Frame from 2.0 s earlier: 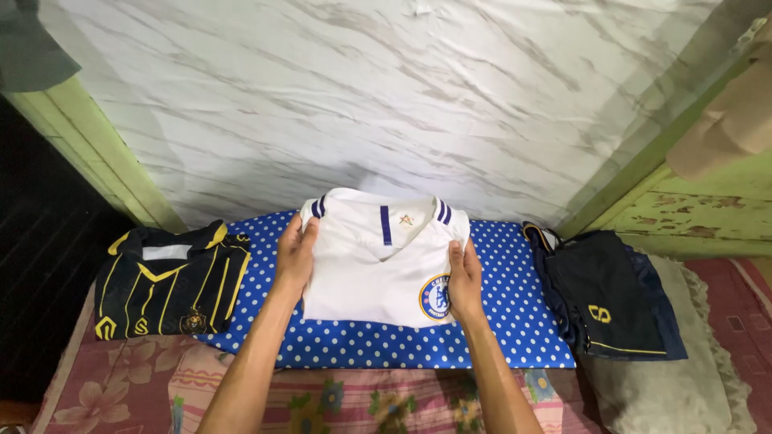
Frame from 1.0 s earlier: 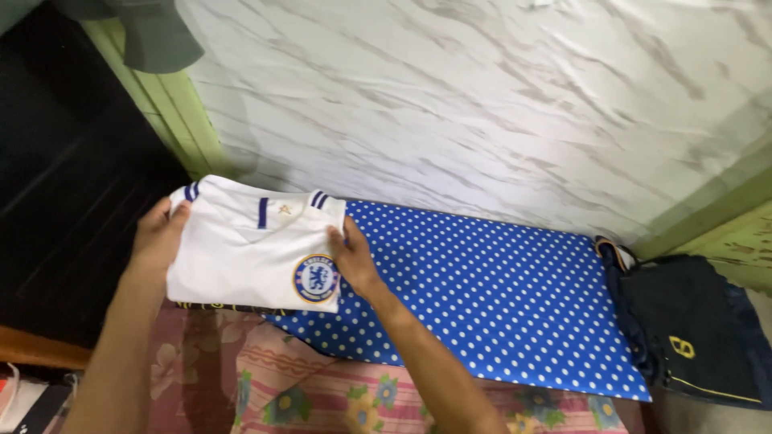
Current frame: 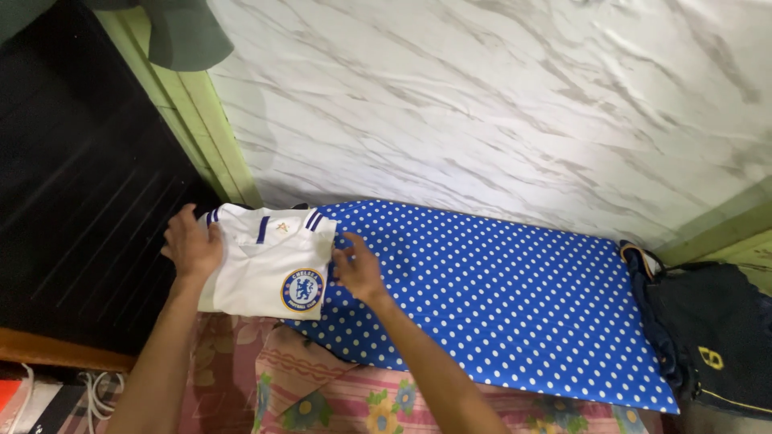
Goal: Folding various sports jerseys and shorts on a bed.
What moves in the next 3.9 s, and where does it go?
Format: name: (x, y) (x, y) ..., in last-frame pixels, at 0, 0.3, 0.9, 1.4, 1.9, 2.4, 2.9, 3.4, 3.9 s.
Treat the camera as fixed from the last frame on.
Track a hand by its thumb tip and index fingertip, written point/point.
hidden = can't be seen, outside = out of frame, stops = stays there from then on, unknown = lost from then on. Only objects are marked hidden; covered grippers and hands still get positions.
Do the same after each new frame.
black shorts with yellow trim: (714, 338) (714, 338) (714, 338) (714, 338) (713, 318) (639, 325) (501, 301) (466, 296) (473, 292)
left hand: (215, 227)/(190, 204) (325, 219)/(319, 192) (559, 300)/(567, 292) (618, 352)/(636, 335) (623, 338)/(628, 315) (527, 268)/(532, 263) (420, 268)/(423, 260) (391, 262)/(390, 256) (368, 242)/(376, 245)
right hand: (336, 252)/(343, 235) (448, 256)/(446, 241) (642, 328)/(645, 319) (644, 340)/(658, 331) (694, 322)/(689, 315) (557, 277)/(550, 273) (528, 299)/(529, 282) (526, 306)/(533, 310) (553, 296)/(552, 269)

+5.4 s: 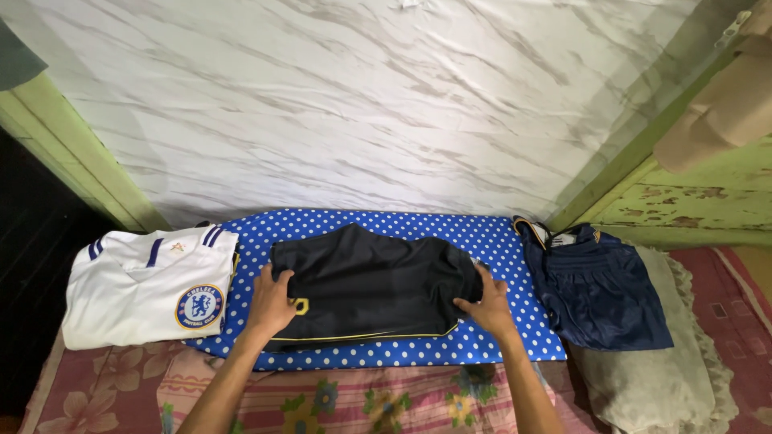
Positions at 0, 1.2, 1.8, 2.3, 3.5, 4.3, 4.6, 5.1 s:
black shorts with yellow trim: (368, 287) (364, 257) (400, 183) (395, 201) (407, 219) (384, 208) (390, 199) (385, 222)
left hand: (290, 302)/(291, 270) (326, 176)/(313, 178) (283, 64)/(275, 67) (289, 110)/(286, 116) (370, 229)/(358, 142) (305, 101)/(287, 108) (294, 97)/(283, 89) (297, 134)/(302, 125)
right hand: (457, 303)/(480, 264) (466, 230)/(474, 217) (527, 118)/(533, 113) (514, 143)/(519, 139) (453, 154)/(459, 105) (506, 134)/(515, 118) (532, 119)/(545, 101) (505, 148)/(516, 147)

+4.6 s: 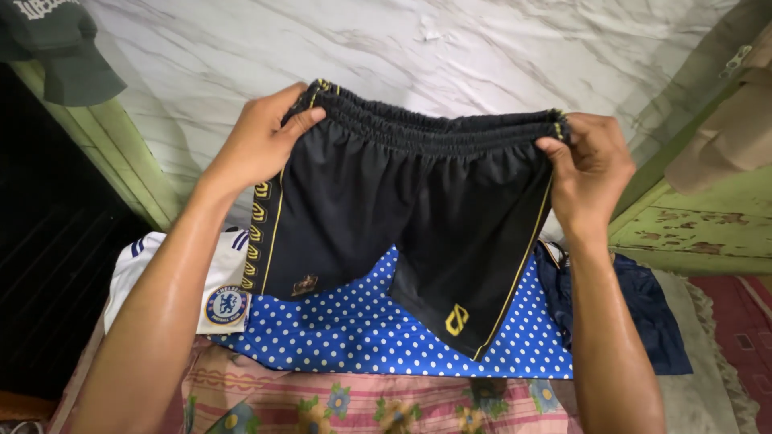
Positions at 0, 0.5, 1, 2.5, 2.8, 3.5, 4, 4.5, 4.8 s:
black shorts with yellow trim: (408, 207) (402, 230) (402, 231) (364, 235) (387, 215) (387, 269) (383, 288) stops
left hand: (324, 112)/(314, 104) (324, 145)/(328, 137) (323, 151)/(327, 143) (291, 154)/(284, 144) (301, 144)/(302, 132) (302, 290)/(287, 292) (286, 333)/(291, 314) (292, 288)/(294, 277) (317, 249)/(316, 223)
right hand: (544, 137)/(557, 120) (519, 164)/(529, 163) (516, 168)/(527, 165) (506, 260)/(503, 258) (554, 191)/(548, 203) (499, 319)/(497, 311) (505, 352)/(498, 344) (481, 307)/(478, 295) (443, 269)/(439, 247)

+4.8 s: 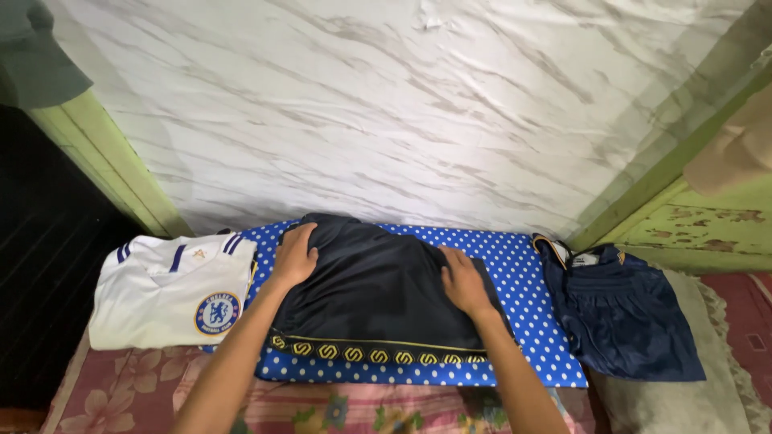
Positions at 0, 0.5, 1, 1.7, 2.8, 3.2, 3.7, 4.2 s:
black shorts with yellow trim: (376, 293) (376, 293) (382, 296) (378, 302) (379, 291) (383, 285) (391, 283) (394, 281)
left hand: (315, 249)/(313, 223) (324, 240)/(310, 219) (347, 231)/(337, 222) (326, 267)/(336, 255) (317, 231)/(309, 218) (310, 251)/(304, 227) (286, 237)/(284, 227) (291, 246)/(293, 230)
right hand: (445, 268)/(440, 246) (413, 262)/(414, 246) (409, 266)/(415, 264) (379, 260)/(345, 228) (425, 241)/(424, 220) (477, 214)/(479, 195) (516, 206)/(524, 197) (523, 203)/(516, 171)

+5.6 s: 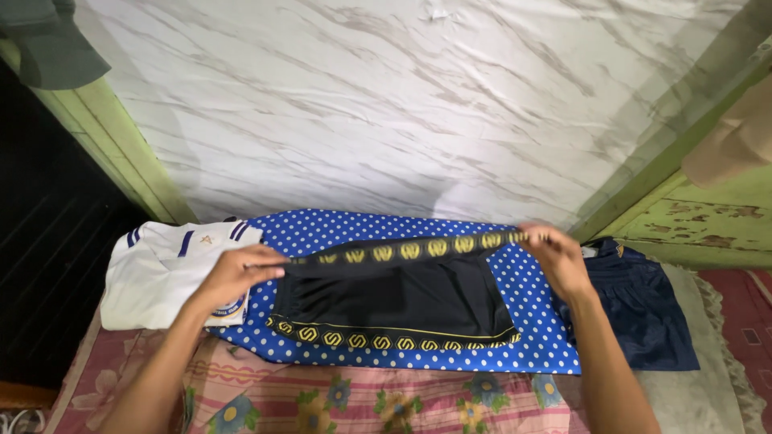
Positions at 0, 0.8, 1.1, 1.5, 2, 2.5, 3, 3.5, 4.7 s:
left hand: (280, 274)/(286, 263) (288, 307)/(286, 309) (306, 304)/(287, 269) (351, 298)/(344, 264) (384, 327)/(362, 275) (368, 281)/(360, 253) (361, 282)/(347, 254) (362, 304)/(354, 276) (323, 296)/(306, 278)
right hand: (532, 241)/(527, 237) (507, 321)/(500, 315) (474, 327)/(473, 298) (420, 284)/(422, 256) (389, 277)/(399, 249) (396, 277)/(404, 251) (458, 276)/(472, 256) (416, 306)/(427, 278) (328, 292)/(330, 282)

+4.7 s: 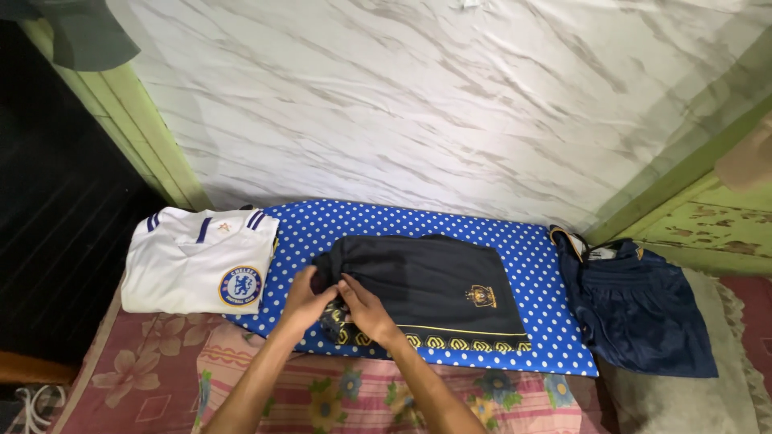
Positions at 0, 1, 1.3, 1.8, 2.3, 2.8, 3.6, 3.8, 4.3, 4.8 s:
black shorts with yellow trim: (416, 293) (455, 288) (456, 289) (453, 288) (453, 288) (450, 293) (408, 302) (411, 304) (411, 304) (414, 299)
left hand: (336, 290)/(319, 271) (426, 327)/(409, 272) (427, 333)/(407, 273) (427, 333)/(407, 274) (419, 318)/(397, 276) (402, 325)/(391, 305) (362, 268)/(336, 264) (366, 275)/(342, 275) (361, 266)/(347, 261) (375, 276)/(344, 265)
right hand: (342, 286)/(342, 276) (493, 280)/(495, 257) (490, 291)/(511, 256) (481, 284)/(490, 250) (465, 268)/(478, 250) (435, 258)/(442, 233) (446, 268)/(463, 272) (447, 267)/(456, 275) (443, 257)/(447, 257) (456, 269)/(477, 274)

